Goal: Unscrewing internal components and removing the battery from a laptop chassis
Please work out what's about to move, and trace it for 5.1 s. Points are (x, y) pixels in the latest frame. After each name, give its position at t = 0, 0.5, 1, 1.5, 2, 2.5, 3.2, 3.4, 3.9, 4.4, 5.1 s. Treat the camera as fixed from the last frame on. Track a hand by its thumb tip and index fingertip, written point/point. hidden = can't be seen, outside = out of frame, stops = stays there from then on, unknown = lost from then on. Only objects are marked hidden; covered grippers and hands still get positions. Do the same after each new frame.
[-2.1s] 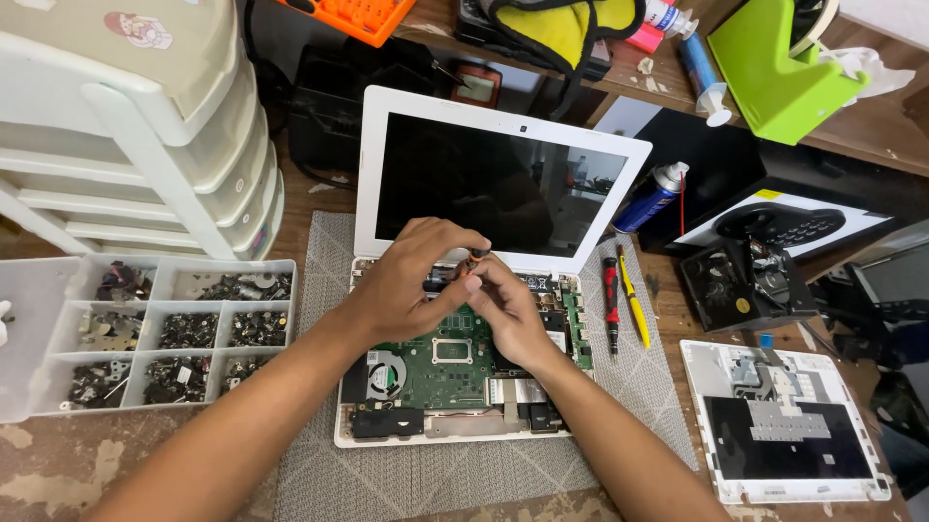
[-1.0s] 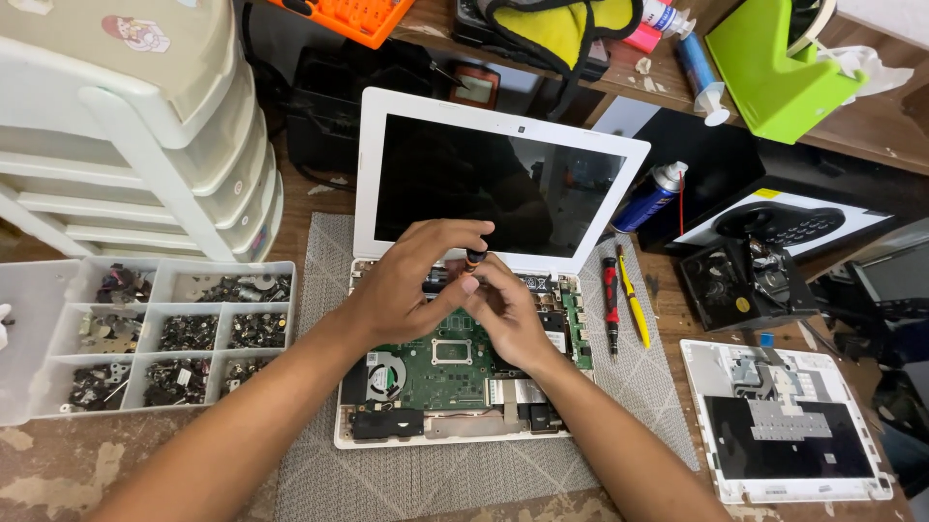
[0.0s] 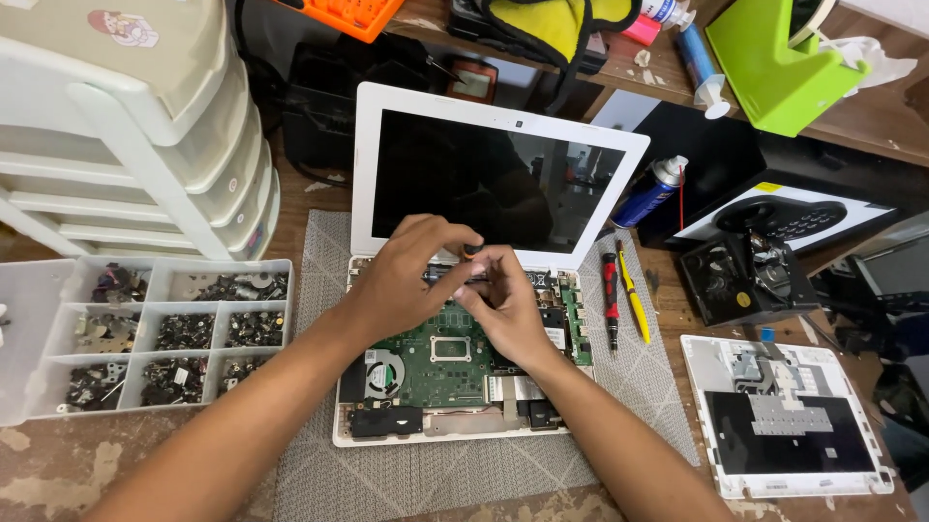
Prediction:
left hand: (473, 267)/(480, 241) (469, 264)/(478, 244) (479, 271)/(474, 248) (478, 267)/(468, 254) (473, 265)/(470, 250) (464, 263)/(472, 244) (476, 271)/(475, 246) (467, 264)/(477, 243) (462, 303)/(472, 305) (649, 273)/(671, 390) unknown
right hand: (458, 289)/(469, 264) (459, 286)/(466, 263) (474, 276)/(464, 258) (510, 264)/(466, 258) (538, 263)/(469, 255) (549, 250)/(473, 249) (496, 263)/(461, 274) (488, 264)/(456, 274) (448, 289)/(447, 279) (458, 280)/(456, 273) (456, 281)/(458, 274)

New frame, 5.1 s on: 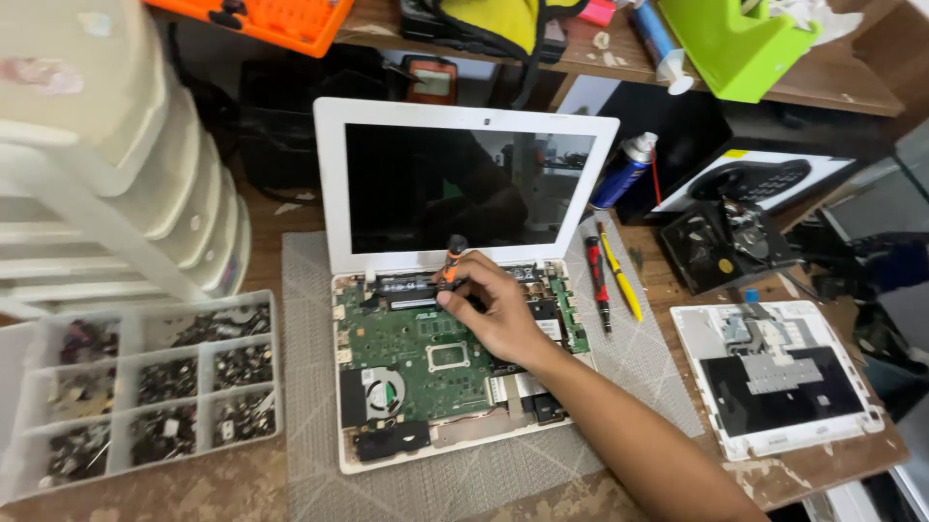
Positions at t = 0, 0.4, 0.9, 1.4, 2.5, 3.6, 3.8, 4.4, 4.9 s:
orange and black screwdriver: (451, 268) (448, 279) (451, 275) (450, 279) (441, 279) stops

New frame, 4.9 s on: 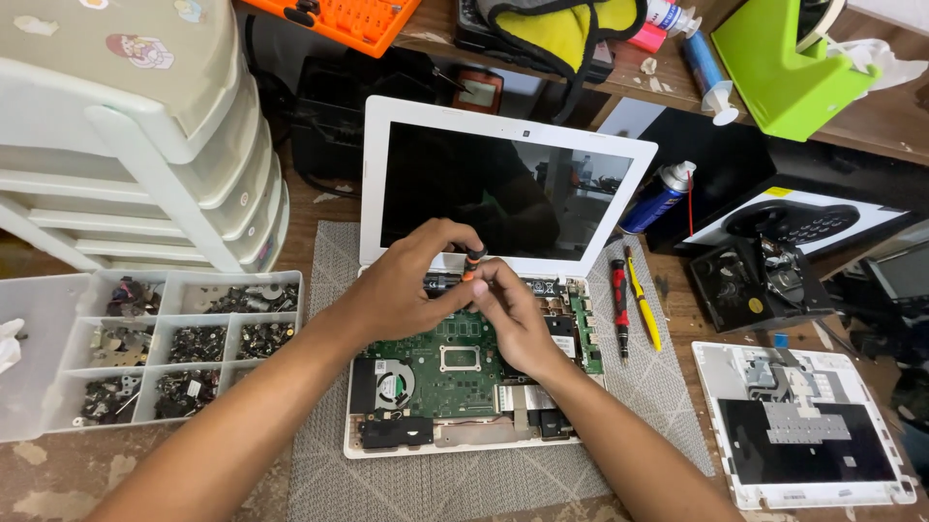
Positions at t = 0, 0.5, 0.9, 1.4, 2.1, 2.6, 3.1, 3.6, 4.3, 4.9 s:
orange and black screwdriver: (469, 273) (471, 268) (474, 269) (515, 250) stops
left hand: (482, 288)/(483, 248) (474, 282)/(482, 247) (473, 281)/(491, 243) (464, 275)/(464, 280) (449, 312)/(444, 314) (451, 318)/(446, 318) (453, 312)/(450, 312) (455, 308)/(453, 304) (457, 302)/(455, 301) (470, 296)/(472, 296)
right hand: (478, 285)/(467, 285) (465, 297)/(467, 287) (463, 298)/(463, 288) (496, 269)/(500, 266) (502, 265)/(503, 260) (498, 267)/(501, 260) stops

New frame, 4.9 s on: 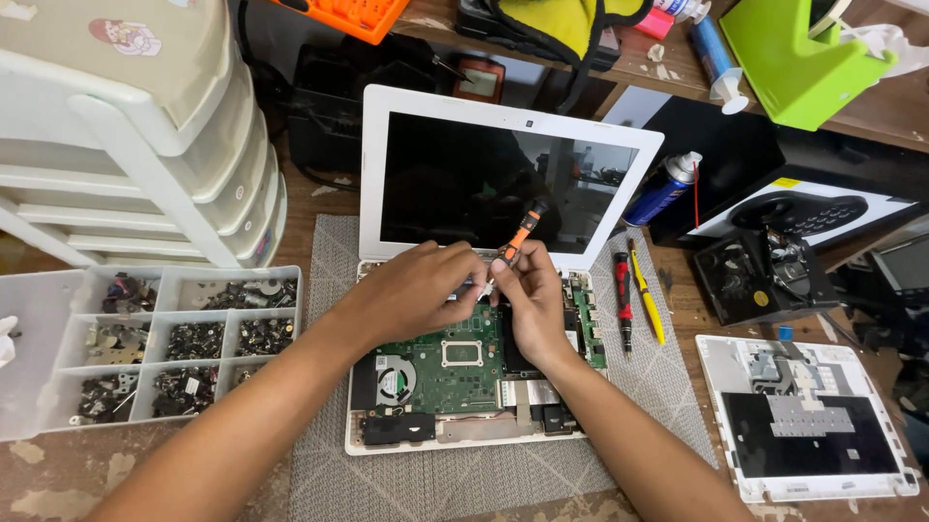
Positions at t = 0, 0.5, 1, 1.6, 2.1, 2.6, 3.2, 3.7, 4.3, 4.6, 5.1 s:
orange and black screwdriver: (515, 244) (512, 247) (512, 247) (513, 246) (514, 247) (524, 248) (524, 246) (518, 249) (670, 233) (645, 268) (638, 276)
left hand: (472, 290)/(475, 290) (473, 291)/(475, 291) (468, 285)/(473, 283) (466, 286)/(464, 291) (446, 281)/(441, 280) (454, 311)/(452, 288) (456, 306)/(456, 288) (449, 307)/(442, 306) (446, 314)/(441, 308) (451, 313)/(449, 304) (464, 308)/(448, 311)
right hand: (497, 261)/(501, 258) (494, 265)/(497, 258) (494, 265)/(498, 257) (494, 267)/(497, 259) (501, 263)/(500, 257) (511, 262)/(515, 259) (510, 262)/(515, 262) (510, 262)/(510, 259) (658, 256)/(682, 222) (644, 290)/(656, 251) (637, 313)/(644, 283)

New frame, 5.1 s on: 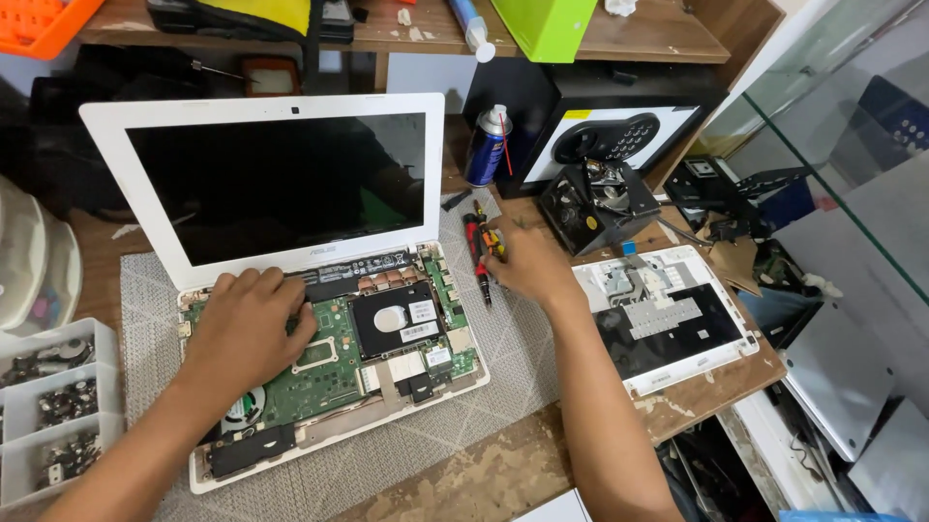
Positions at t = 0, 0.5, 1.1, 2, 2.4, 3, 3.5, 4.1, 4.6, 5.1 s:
yellow tweezers: (496, 246) (496, 246) (496, 246) (516, 240) (513, 211) (525, 242) (527, 249) (526, 249) (517, 219) (514, 218)
flat black pry tool: (457, 199) (457, 199) (457, 199) (457, 199) hidden hidden hidden (489, 285) (491, 277) (493, 273)
left hand: (306, 308)/(290, 316) (305, 307)/(288, 321) (306, 306)/(287, 320) (430, 283)/(424, 277) (479, 223)/(472, 216) (475, 199)/(476, 196) (487, 239)/(489, 220) (498, 263)/(502, 240) (493, 272)/(496, 243) (483, 279)/(492, 245)
right hand: (484, 266)/(487, 237) (471, 266)/(478, 235) (479, 239)/(488, 223) (509, 246)/(512, 234) (506, 228)/(510, 227) (509, 235)/(512, 225) (514, 231)/(514, 222) (519, 229)/(515, 219) stops

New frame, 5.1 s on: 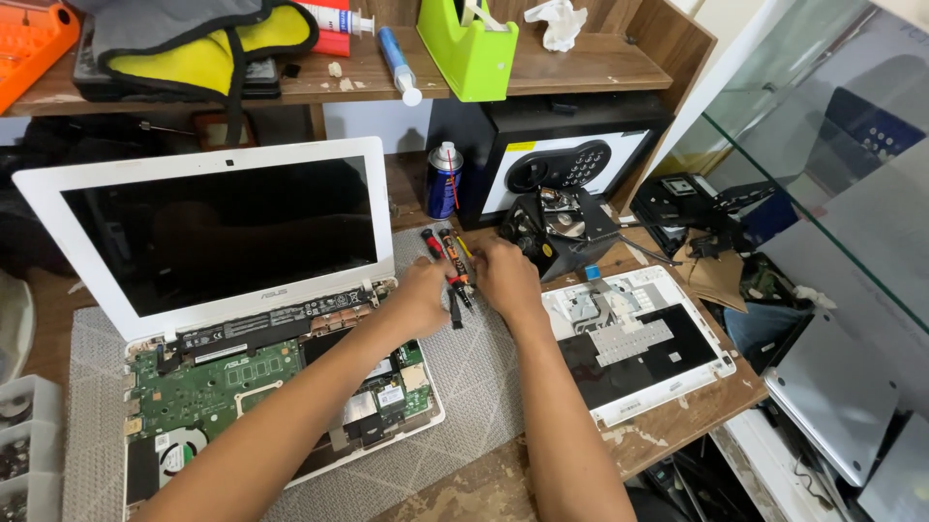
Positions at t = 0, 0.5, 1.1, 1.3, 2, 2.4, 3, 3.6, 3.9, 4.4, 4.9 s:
yellow tweezers: (467, 254) (465, 249) (468, 244) (469, 243) (467, 243) (466, 247) (475, 283) stops
left hand: (443, 316)/(451, 281) (458, 324)/(462, 273) (468, 335)/(464, 271) (468, 337)/(463, 271) (468, 331)/(461, 268) (439, 341)/(446, 286) (220, 368)/(218, 339) (248, 357)/(247, 352) (248, 359)/(254, 353) (237, 356)/(237, 352) (223, 352)/(165, 304)
right hand: (477, 260)/(468, 252) (477, 261)/(470, 252) (480, 260)/(469, 256) (481, 261)/(470, 255) (481, 260)/(469, 254) (477, 261)/(470, 255) (361, 310)/(361, 301) (332, 333)/(330, 327) (333, 332)/(332, 326) (344, 324)/(339, 316) (374, 289)/(385, 258)

